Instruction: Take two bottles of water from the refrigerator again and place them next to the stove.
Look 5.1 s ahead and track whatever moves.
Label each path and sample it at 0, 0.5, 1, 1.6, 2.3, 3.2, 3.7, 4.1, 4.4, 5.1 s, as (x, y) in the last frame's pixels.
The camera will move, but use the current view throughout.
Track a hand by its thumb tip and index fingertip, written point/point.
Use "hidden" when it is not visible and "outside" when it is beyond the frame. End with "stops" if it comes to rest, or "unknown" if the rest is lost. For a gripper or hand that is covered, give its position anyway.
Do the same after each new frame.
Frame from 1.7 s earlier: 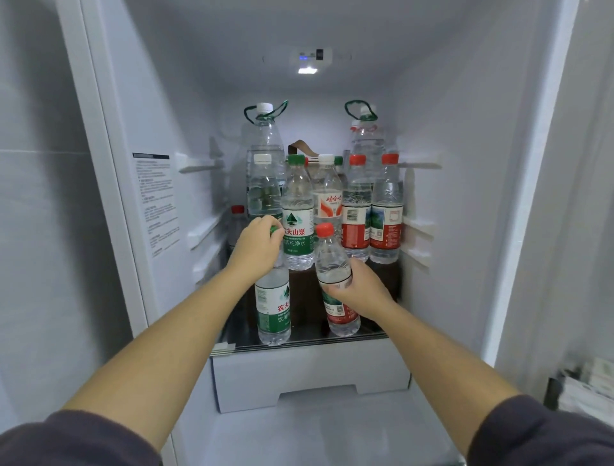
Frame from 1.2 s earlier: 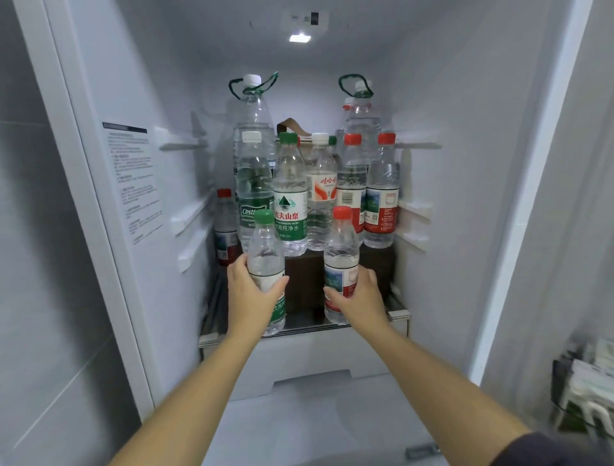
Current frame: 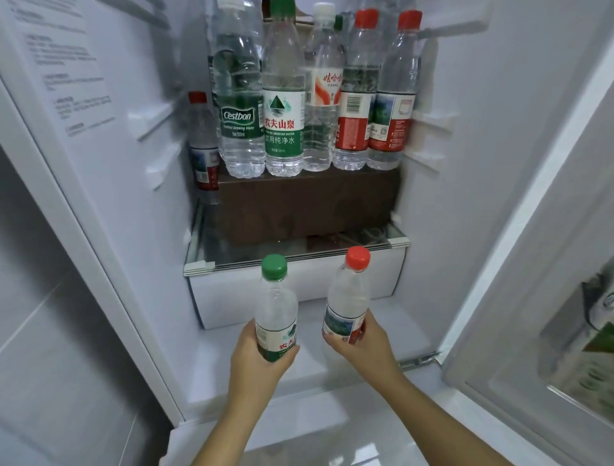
green-capped water bottle: (276, 311) (277, 315) (276, 306) (323, 332) outside hidden hidden hidden hidden hidden
red-capped water bottle: (347, 301) (348, 301) (347, 298) (414, 351) hidden hidden hidden hidden hidden hidden
left hand: (297, 350)/(275, 327) (298, 358)/(262, 315) (298, 336)/(277, 313) (343, 365)/(320, 328) outside unknown
right hand: (324, 336)/(340, 310) (327, 338)/(348, 300) (323, 323)/(339, 295) (376, 372)/(397, 341) outside unknown

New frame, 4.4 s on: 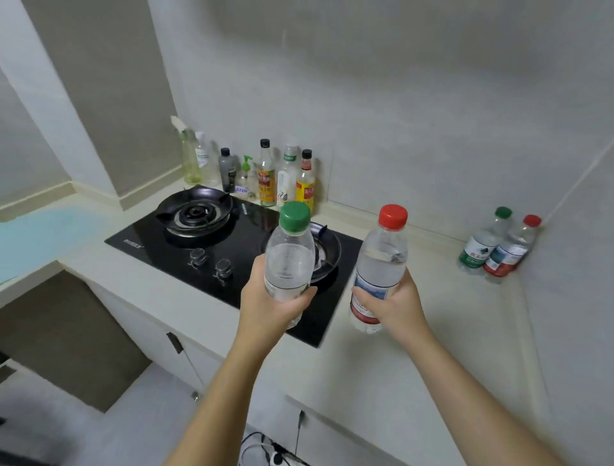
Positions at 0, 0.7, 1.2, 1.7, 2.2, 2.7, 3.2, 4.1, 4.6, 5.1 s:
green-capped water bottle: (290, 260) (380, 237) (394, 244) (397, 249) (428, 237) (437, 229) stops
red-capped water bottle: (379, 270) (429, 246) (437, 257) (439, 260) (455, 246) (462, 235) stops
left hand: (314, 291)/(291, 258) (389, 266)/(377, 244) (400, 269)/(390, 249) (392, 281)/(386, 265) (418, 267)/(411, 254) (427, 258)/(420, 249) (426, 253)/(419, 246) (428, 251)/(419, 245) (423, 261)/(409, 240) (389, 265)/(372, 240)
right hand: (354, 293)/(372, 265) (406, 266)/(426, 252) (415, 278)/(434, 264) (417, 289)/(431, 285) (435, 274)/(449, 271) (446, 265)/(454, 269) (445, 258)/(450, 264) (451, 259)/(459, 265) (450, 267)/(463, 268) (407, 271)/(427, 259)

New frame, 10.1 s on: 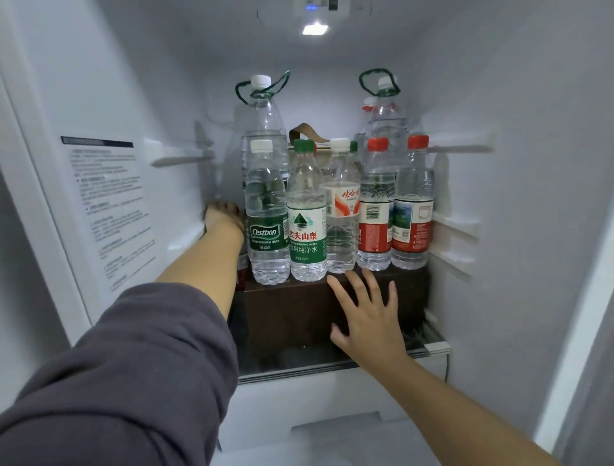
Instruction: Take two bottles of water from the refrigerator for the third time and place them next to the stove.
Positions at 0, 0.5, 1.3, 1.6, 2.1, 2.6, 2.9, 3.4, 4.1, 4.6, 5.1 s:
red-capped water bottle: (241, 261) (238, 272) (226, 295) (223, 286) (274, 311) (284, 312) (283, 309) (342, 299) (347, 300) (371, 347) (370, 417)
small white-capped Cestbon water bottle: (267, 215) (267, 215) (267, 215) (267, 215) (267, 215) (267, 215) (267, 215) (267, 216) (267, 219) (289, 333) (292, 428)
left hand: (237, 237)/(240, 207) (224, 239)/(227, 229) (212, 243)/(214, 241) (220, 229)/(217, 227) (275, 245)/(274, 239) (292, 251)/(296, 232) (290, 252)/(292, 230) (278, 236)/(255, 237) (294, 244)/(269, 229) (317, 373)/(287, 332) outside/(291, 434)
right hand: (333, 331)/(335, 278) (333, 336)/(335, 279) (333, 340)/(334, 281) (333, 338)/(334, 280) (336, 319)/(333, 270) (289, 302)/(303, 275) (269, 310)/(297, 275) (327, 296)/(345, 272) (332, 302)/(342, 278) (357, 355)/(365, 329) (359, 437)/(366, 402)

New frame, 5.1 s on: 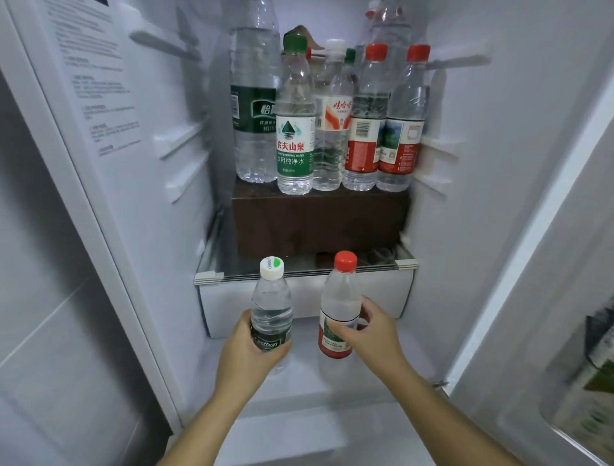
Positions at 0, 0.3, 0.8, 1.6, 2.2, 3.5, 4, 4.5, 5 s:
red-capped water bottle: (340, 309) (339, 311) (338, 311) (333, 299) (438, 378) hidden hidden hidden hidden
small white-capped Cestbon water bottle: (272, 313) (270, 312) (269, 304) (265, 300) (341, 351) hidden hidden hidden hidden
left hand: (292, 345)/(271, 320) (292, 345)/(270, 321) (290, 336)/(268, 308) (290, 339)/(279, 318) (353, 395)/(339, 351) unknown
right hand: (329, 325)/(337, 300) (330, 330)/(340, 303) (324, 346)/(339, 311) (317, 330)/(333, 302) (395, 402)/(417, 372) unknown

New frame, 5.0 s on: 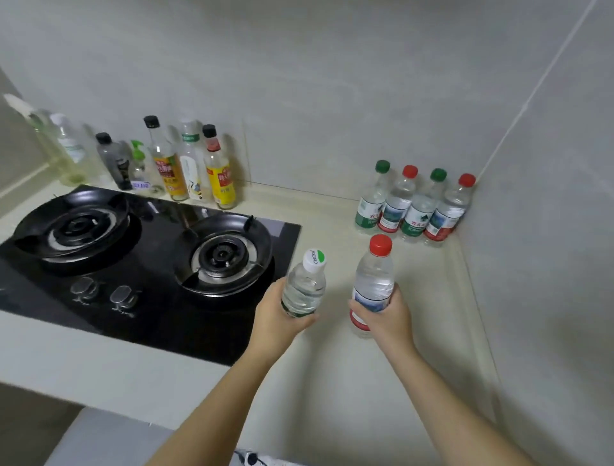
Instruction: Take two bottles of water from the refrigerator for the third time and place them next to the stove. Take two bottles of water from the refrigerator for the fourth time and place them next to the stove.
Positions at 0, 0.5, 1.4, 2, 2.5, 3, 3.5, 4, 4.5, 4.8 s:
red-capped water bottle: (372, 285) (384, 266) (437, 243) (450, 235) (452, 231) (453, 228) (453, 228) hidden hidden hidden
small white-capped Cestbon water bottle: (304, 287) (334, 259) (395, 229) (417, 221) (426, 220) (425, 223) (425, 223) hidden hidden hidden
left hand: (319, 317)/(304, 284) (345, 285)/(329, 263) (394, 261)/(385, 243) (407, 254)/(395, 240) (420, 252)/(405, 243) (402, 270)/(381, 239) (309, 315)/(270, 263) outside unknown
right hand: (348, 304)/(369, 285) (362, 285)/(380, 267) (411, 266)/(426, 254) (425, 257)/(436, 262) (429, 274)/(437, 271) (421, 266)/(437, 260) (336, 307)/(355, 267) (154, 462)/(150, 378) unknown

